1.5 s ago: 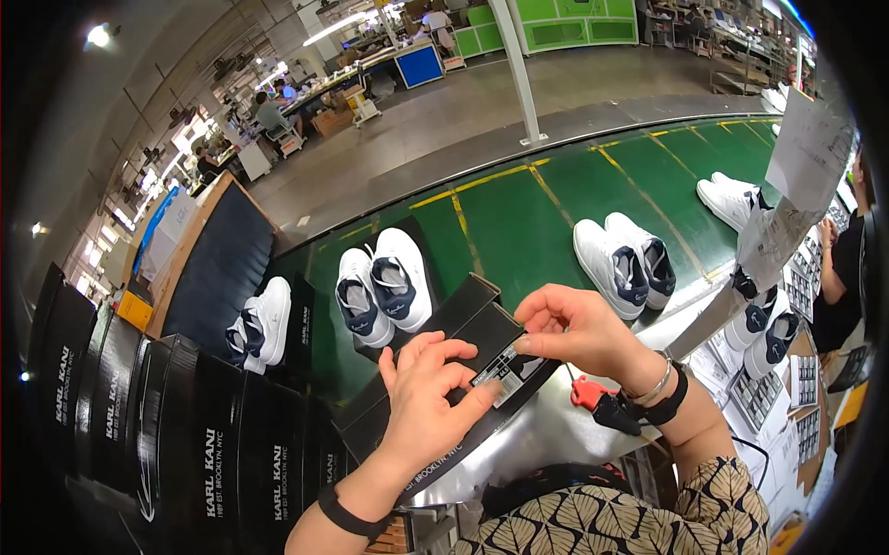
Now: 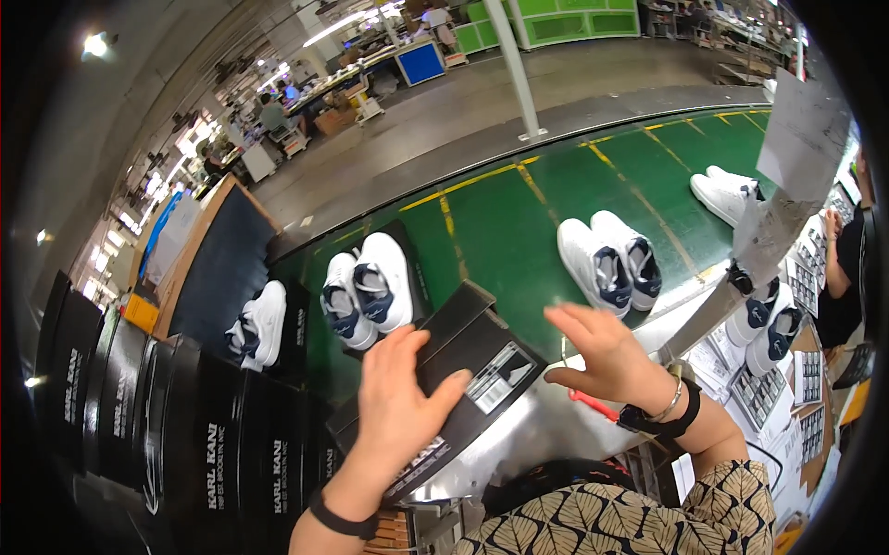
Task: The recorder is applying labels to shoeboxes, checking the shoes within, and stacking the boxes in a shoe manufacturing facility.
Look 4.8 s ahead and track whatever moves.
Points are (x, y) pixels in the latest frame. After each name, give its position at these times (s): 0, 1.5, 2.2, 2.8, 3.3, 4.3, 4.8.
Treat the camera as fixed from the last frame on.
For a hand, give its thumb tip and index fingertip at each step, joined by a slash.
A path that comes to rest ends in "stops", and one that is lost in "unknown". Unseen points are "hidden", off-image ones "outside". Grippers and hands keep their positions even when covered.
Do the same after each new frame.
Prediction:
black Karl Kani shoebox: (438, 395) (468, 297) (446, 262) (423, 286) stops
white and navy sneaker (right foot): (629, 258) (629, 258) (600, 253) (538, 275) (435, 256) (439, 264) (439, 264)
white and navy sneaker (left foot): (593, 266) (593, 266) (563, 270) (505, 228) (396, 281) stops
black Karl Kani shoebox: (195, 447) (195, 447) (195, 447) (195, 447) (195, 447) (195, 447) (289, 409)
left hand: (455, 377)/(421, 339) (463, 404)/(461, 383) (491, 350)/(476, 331) (421, 419)/(410, 404) (287, 522)/(261, 515) unknown
right hand: (552, 370)/(551, 313) (575, 351)/(560, 331) (618, 310)/(603, 294) (543, 252)/(534, 237) (447, 296)/(437, 288) (544, 435)/(539, 419) (541, 432)/(533, 419)

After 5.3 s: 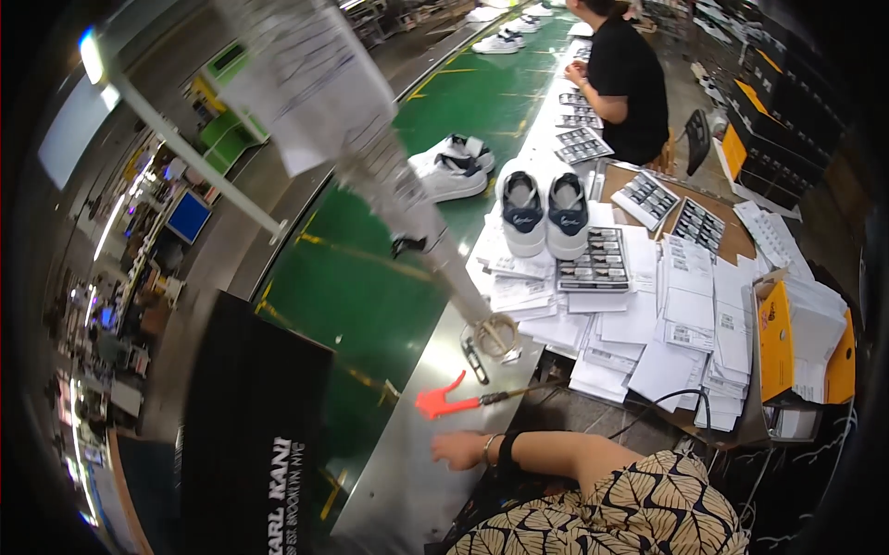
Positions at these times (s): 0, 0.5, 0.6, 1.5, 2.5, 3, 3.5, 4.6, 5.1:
black Karl Kani shoebox: (269, 486) (307, 362) (318, 350) (299, 340) (285, 361) (274, 396) (262, 392) (265, 408) (269, 410)
right hand: (454, 460)/(437, 456) (466, 445)/(461, 442) (466, 440)/(466, 437) (471, 420)/(474, 419) (489, 441)/(489, 438) (519, 320)/(523, 320) (481, 194)/(480, 200) (467, 110)/(455, 118) (408, 334)/(398, 272)

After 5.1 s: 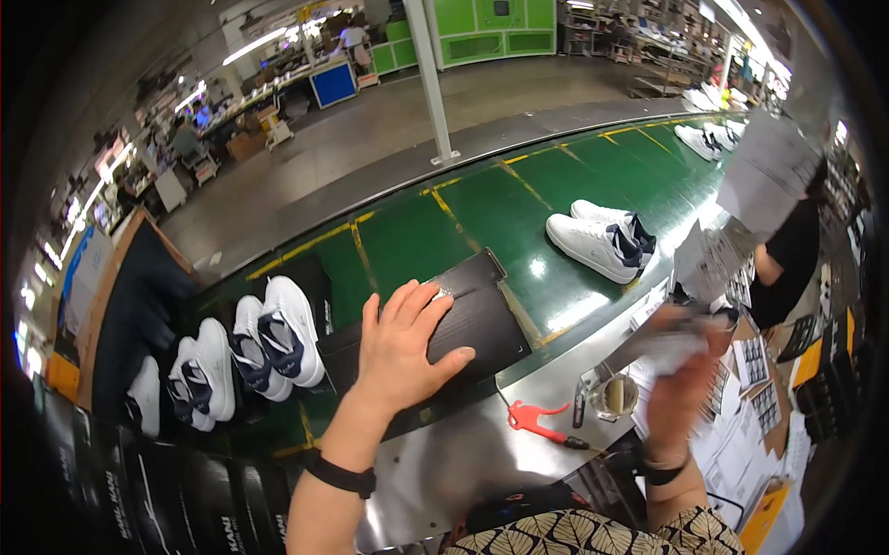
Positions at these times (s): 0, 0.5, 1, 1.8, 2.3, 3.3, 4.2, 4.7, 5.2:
black Karl Kani shoebox: (428, 340) (427, 353) (424, 344) (422, 338) (423, 334) (416, 335) (445, 387) (457, 392) (447, 327)
barcode label sticker: (676, 340) (493, 345) (494, 361) (491, 346) (490, 340) (483, 338) (483, 338) hidden hidden
left hand: (465, 348)/(450, 305) (472, 364)/(459, 355) (472, 365)/(455, 363) (467, 353)/(451, 352) (471, 352)/(453, 352) (421, 314)/(412, 296) (454, 398)/(433, 374) (499, 484)/(489, 467) (482, 407)/(467, 372)
right hand: (662, 374)/(694, 327) (485, 411)/(506, 338) (506, 346)/(507, 320) (500, 326)/(504, 313) (502, 324)/(511, 315) (440, 425)/(424, 370) (612, 312)/(596, 305) (615, 309)/(604, 288) (590, 277)/(590, 274)

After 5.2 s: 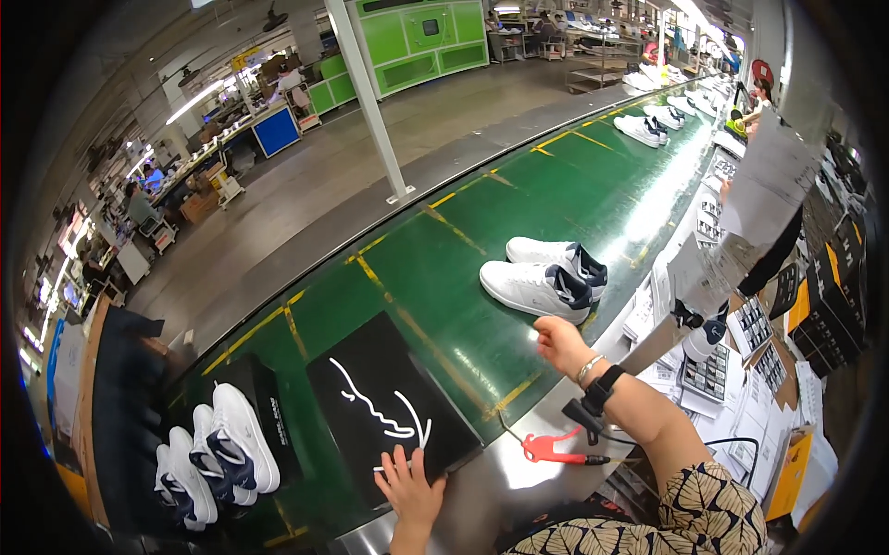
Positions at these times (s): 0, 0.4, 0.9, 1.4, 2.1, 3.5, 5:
white and navy sneaker (right foot): (244, 437) (244, 437) (244, 437) (244, 437) (227, 454) (205, 474) (323, 552)
black Karl Kani shoebox: (392, 407) (376, 379) (369, 381) (359, 388) (288, 444) stops
pair of white and navy sneakers: (545, 280) (537, 280) (533, 304) (357, 353) (250, 438) stops
small black thread snips: (589, 425) (589, 425) (589, 425) (589, 425) hidden (547, 435) outside
left hand: (443, 481)/(417, 454) (424, 446)/(401, 419) (427, 440)/(402, 415) (420, 461)/(403, 440) (263, 491)/(252, 517) (272, 525)/(233, 530) outside
right hand: (534, 327)/(535, 323) (574, 293)/(581, 279) (568, 312)/(575, 304) (415, 341)/(426, 339) (534, 405)/(533, 399) (548, 455)/(545, 450) outside

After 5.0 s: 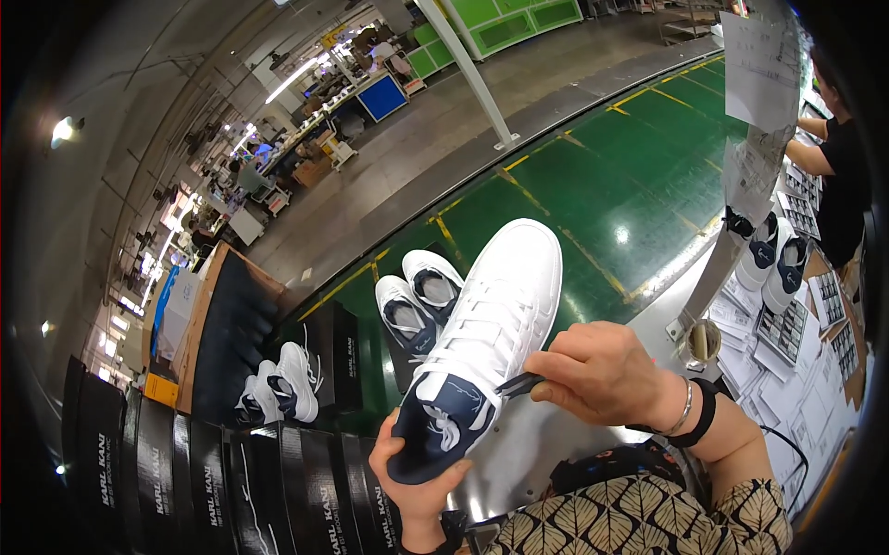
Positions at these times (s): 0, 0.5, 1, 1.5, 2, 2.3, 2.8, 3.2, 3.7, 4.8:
white and navy sneaker (right foot): (479, 347) (482, 344) (356, 312) (302, 338) (295, 357) (296, 357) (292, 367) (292, 367) (292, 367) hidden
small black thread snips: (521, 384) (526, 370) (543, 375) (575, 397) (578, 393) (581, 392) (586, 391) (605, 397) (591, 406) (684, 362)
left hand: (473, 465)/(396, 438) (476, 462)/(400, 434) (380, 378)/(334, 376) (305, 344)/(288, 365) (307, 374)/(282, 390) (312, 370)/(295, 383) (432, 330)/(427, 331) (483, 366)/(477, 372) (464, 381)/(457, 380) (540, 473)/(538, 463)
right hand: (537, 392)/(541, 368) (541, 383)/(542, 372) (551, 391)/(554, 374) (582, 414)/(587, 401) (594, 405)/(595, 393) (594, 404)/(594, 392) (592, 403)/(595, 391) (605, 408)/(614, 405) (589, 418)/(597, 414) (676, 368)/(665, 376)

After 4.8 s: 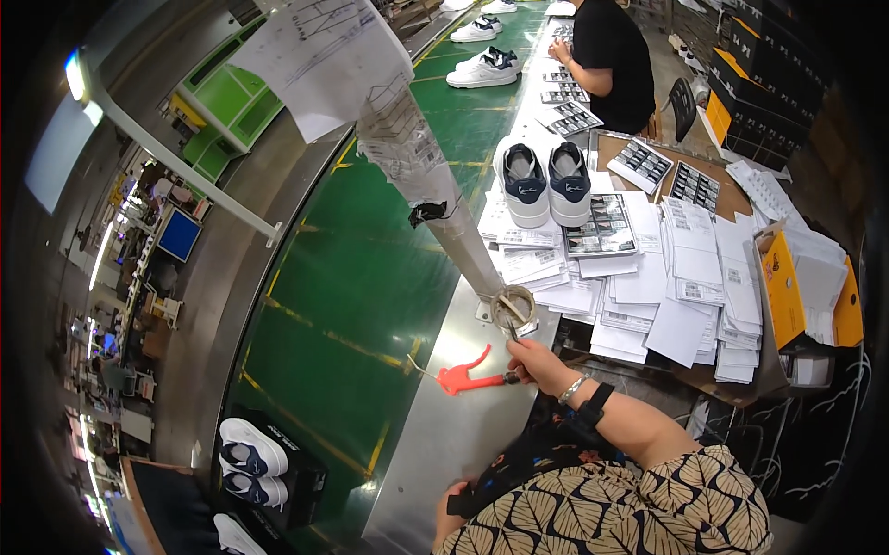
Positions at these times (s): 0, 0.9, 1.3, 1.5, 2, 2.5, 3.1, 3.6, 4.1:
small black thread snips: (511, 334) (515, 309) (510, 305) (510, 305) (510, 305) (510, 305) (510, 305) hidden hidden
left hand: (476, 493)/(471, 485) (473, 482)/(468, 478) (491, 470)/(489, 467) (508, 448)/(506, 445) (537, 444)/(538, 442) (566, 444)/(568, 446) (586, 410)/(589, 415) (463, 426)/(474, 418) (457, 533)/(466, 514)
right hand: (508, 344)/(507, 355) (525, 311)/(515, 324) (478, 396)/(478, 397) (470, 418)/(471, 421) (478, 428)/(469, 425) (444, 465)/(415, 439) (445, 479)/(447, 493) (452, 472)/(445, 475) (481, 496)/(478, 497)

